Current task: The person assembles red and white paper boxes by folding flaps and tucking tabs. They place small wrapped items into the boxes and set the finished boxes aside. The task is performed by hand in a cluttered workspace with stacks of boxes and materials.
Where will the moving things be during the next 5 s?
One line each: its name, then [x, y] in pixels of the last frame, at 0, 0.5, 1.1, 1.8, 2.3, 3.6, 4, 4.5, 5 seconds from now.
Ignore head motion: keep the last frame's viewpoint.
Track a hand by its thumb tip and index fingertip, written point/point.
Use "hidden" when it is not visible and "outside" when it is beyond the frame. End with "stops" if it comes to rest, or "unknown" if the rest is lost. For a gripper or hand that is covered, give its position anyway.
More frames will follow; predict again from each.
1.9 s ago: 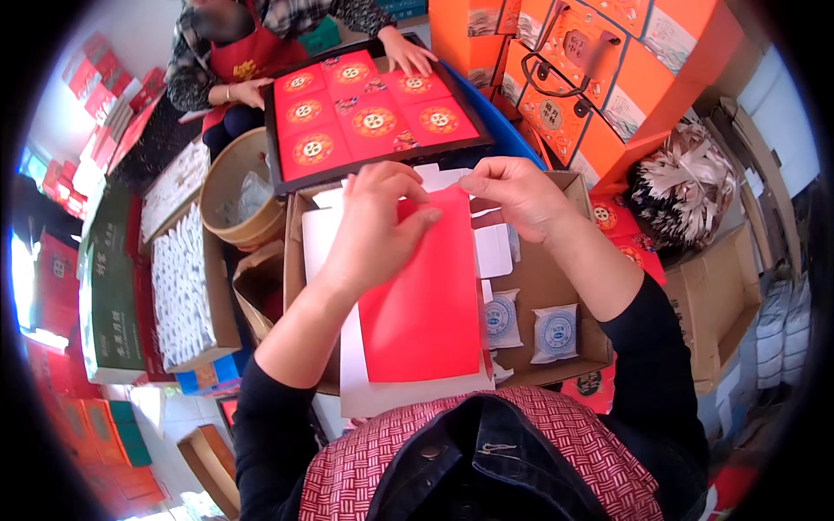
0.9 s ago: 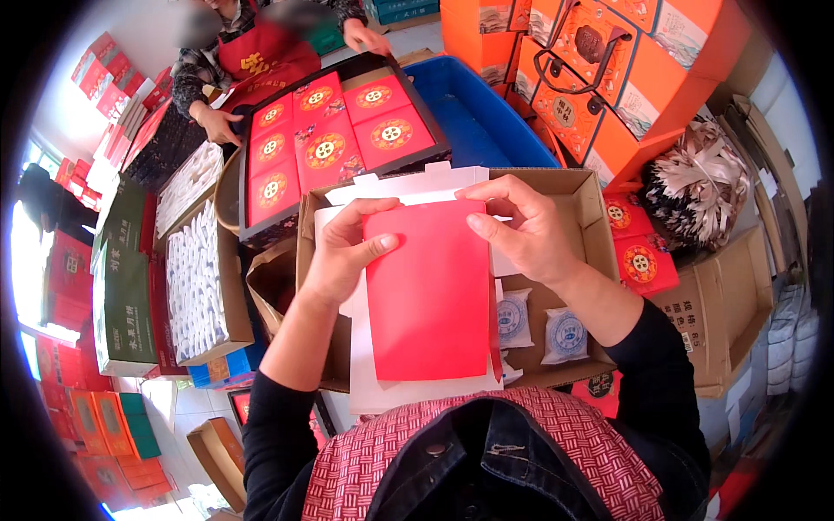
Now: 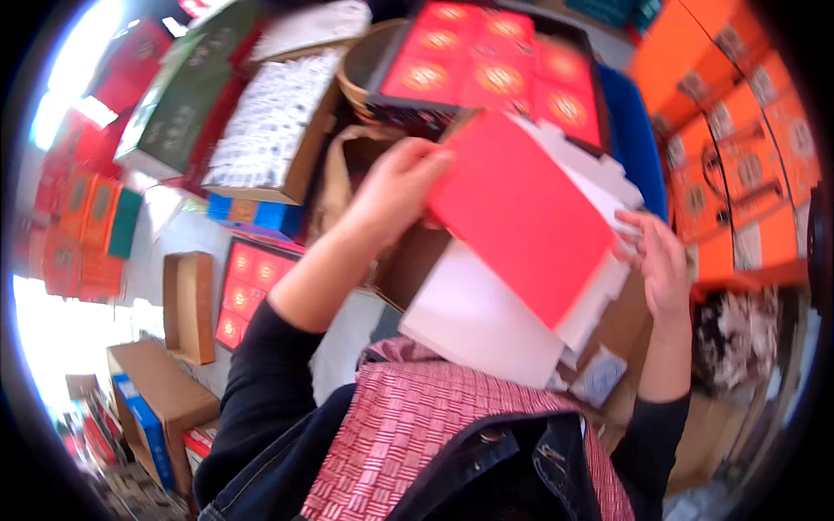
red paper box: [521, 215] [522, 241] [521, 241] [550, 224] [581, 235] [576, 266] [578, 266] [568, 260] [576, 272]
left hand: [449, 153]/[447, 159] [440, 240]/[454, 244] [430, 252]/[451, 243] [477, 259]/[460, 220] [535, 239]/[534, 155] [564, 169]/[576, 170] [557, 165]/[567, 169] [544, 153]/[558, 163] [550, 173]/[558, 184]
right hand: [644, 220]/[628, 210] [563, 352]/[571, 314] [736, 247]/[761, 190] [605, 241]/[621, 207] [608, 272]/[671, 216] [624, 141]/[599, 163] [648, 144]/[619, 140] [652, 227]/[655, 206] [664, 157]/[643, 163]

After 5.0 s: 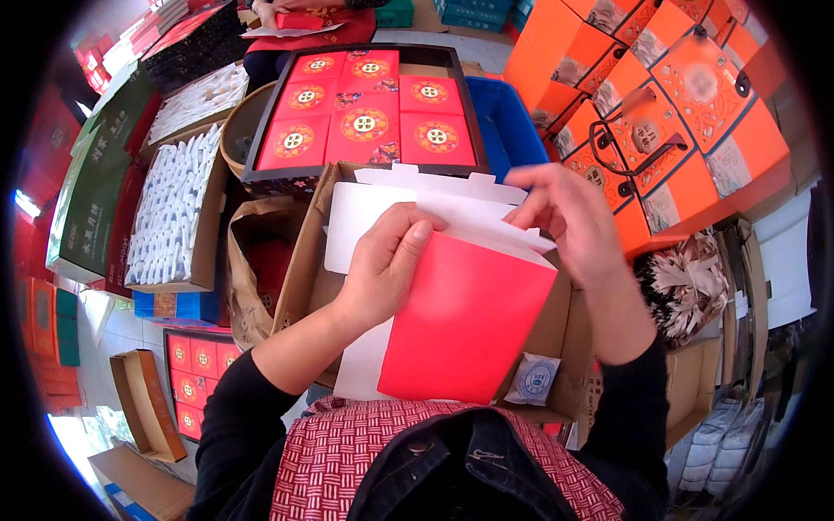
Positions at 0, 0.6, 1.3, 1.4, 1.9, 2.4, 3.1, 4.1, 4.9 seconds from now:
red paper box: [467, 313] [467, 310] [467, 320] [468, 317] [464, 321] [465, 329] [465, 331] [461, 326] [476, 335]
left hand: [423, 222]/[437, 228] [427, 227]/[433, 200] [432, 236]/[437, 217] [429, 231]/[434, 220] [434, 236]/[439, 229] [463, 269]/[453, 242] [461, 275]/[460, 234] [427, 243]/[437, 238] [435, 269]/[444, 266]
right hand: [541, 179]/[521, 188] [469, 213]/[444, 198] [462, 234]/[455, 229] [491, 198]/[484, 200] [519, 247]/[513, 233] [498, 250]/[487, 246] [574, 236]/[491, 223] [571, 270]/[569, 263] [566, 300]/[555, 290]

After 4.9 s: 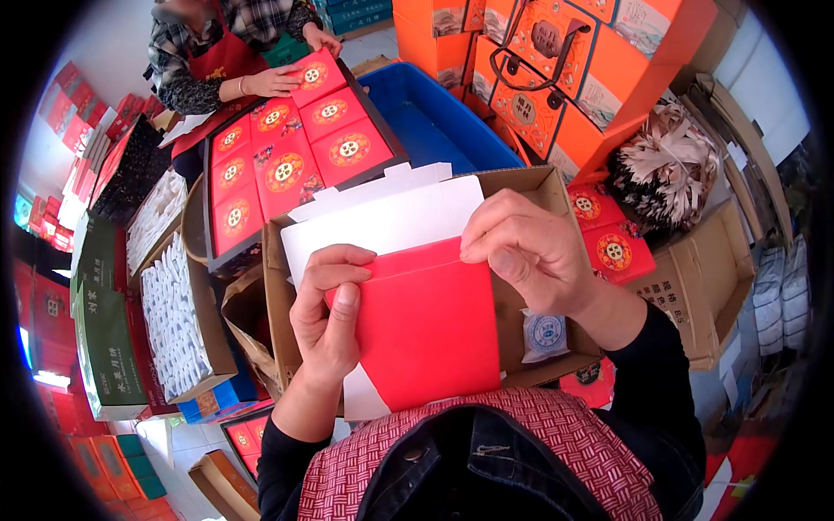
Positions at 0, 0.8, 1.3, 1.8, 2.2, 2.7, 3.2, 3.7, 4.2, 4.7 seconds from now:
red paper box: [427, 326] [501, 215] [650, 267] [629, 248] [591, 203] [590, 215] stops
red and white paper box blank: [384, 234] [384, 234] [384, 234] [384, 234] [384, 234] [384, 234] [325, 362] [293, 383] stops
stack of flat white box blanks: [371, 189] [371, 189] [371, 189] [371, 189] [371, 189] [371, 189] [346, 255] [319, 255] [313, 256] [315, 250]
left hand: [353, 285]/[363, 279] [301, 244]/[350, 225] [355, 281]/[376, 271] [368, 278]/[381, 274] [371, 286]/[383, 282] [317, 301]/[320, 287] [319, 367]/[309, 345] [343, 385]/[339, 382] [367, 411]/[348, 399] [365, 413]/[352, 401]
right hand: [488, 257]/[476, 252] [477, 222]/[484, 186] [644, 294]/[646, 285] [625, 266]/[626, 261] [597, 212]/[605, 229] [484, 314]/[469, 306] [446, 350]/[432, 342] [406, 392]/[406, 385] [426, 412]/[416, 400] [410, 412]/[420, 404]

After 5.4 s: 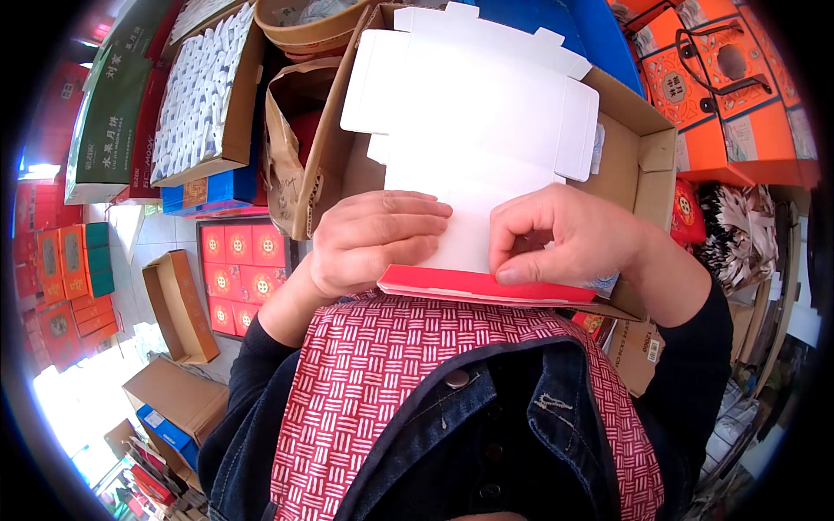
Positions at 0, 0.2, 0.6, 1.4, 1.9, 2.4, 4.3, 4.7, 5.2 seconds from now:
red and white paper box blank: [472, 154] [485, 148] [495, 97] [522, 204] [527, 241] [519, 237] [509, 234] [505, 236] [503, 238]
stack of flat white box blanks: [480, 46] [494, 49] [454, 101] stops
left hand: [427, 263]/[430, 243] [413, 291]/[437, 237] [374, 55]/[397, 34] [488, 149]/[490, 138] [468, 239]/[463, 193] [477, 249]/[461, 203] [456, 226]/[465, 217] [451, 221]/[461, 206] [447, 215]/[459, 206]
right hand: [502, 280]/[507, 275] [513, 260]/[524, 253] [506, 283]/[491, 259] [562, 127]/[531, 125] [537, 141]/[499, 132] [513, 216]/[457, 141] [517, 205]/[478, 176] [520, 216]/[484, 188] [516, 228]/[476, 201]

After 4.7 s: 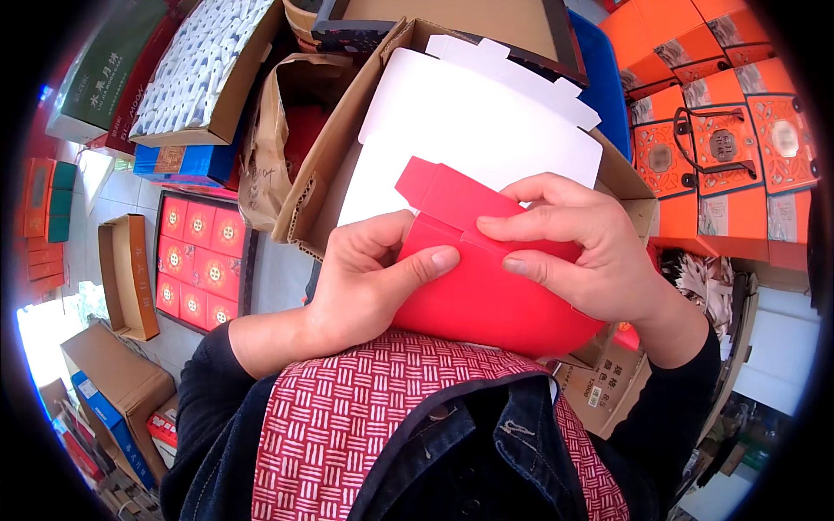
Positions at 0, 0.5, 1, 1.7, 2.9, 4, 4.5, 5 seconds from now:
red and white paper box blank: [490, 274] [487, 277] [553, 142] [481, 159] [458, 141] [457, 140] [452, 137] [541, 154]
left hand: [452, 253]/[460, 239] [449, 247]/[458, 239] [470, 153]/[392, 34] [478, 283]/[483, 283] [447, 218]/[461, 191] [474, 232]/[490, 221] [479, 237]/[489, 223] [465, 223]/[461, 129]
right hand: [517, 260]/[492, 228] [511, 270]/[482, 239] [617, 177]/[629, 118] [521, 221]/[546, 162] [506, 193]/[521, 150] [507, 215]/[507, 179] [504, 218]/[502, 184] [542, 215]/[562, 169]

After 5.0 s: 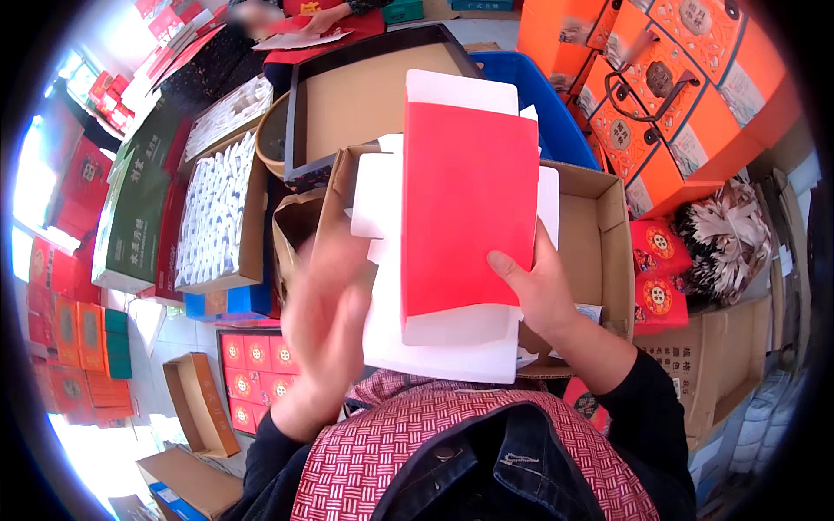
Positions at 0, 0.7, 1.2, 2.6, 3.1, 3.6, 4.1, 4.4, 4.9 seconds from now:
red and white paper box blank: [469, 208] [466, 258] [467, 277] [476, 274] [472, 280] [472, 286] [461, 279] [470, 282] [460, 278]
left hand: [391, 293]/[359, 236] [403, 176]/[418, 163] [414, 196]/[423, 186] [424, 196]/[424, 181] [425, 200]/[422, 181] [460, 216]/[450, 194] [441, 207]/[434, 192] [458, 226]/[452, 202] [465, 210]/[457, 193]
right hand: [487, 257]/[500, 209] [509, 184]/[494, 157] [507, 194]/[498, 181] [504, 161]/[487, 164] [505, 180]/[499, 177] [495, 188]/[492, 193] [522, 182]/[512, 177] [516, 174]/[521, 184] [523, 179]/[503, 174]

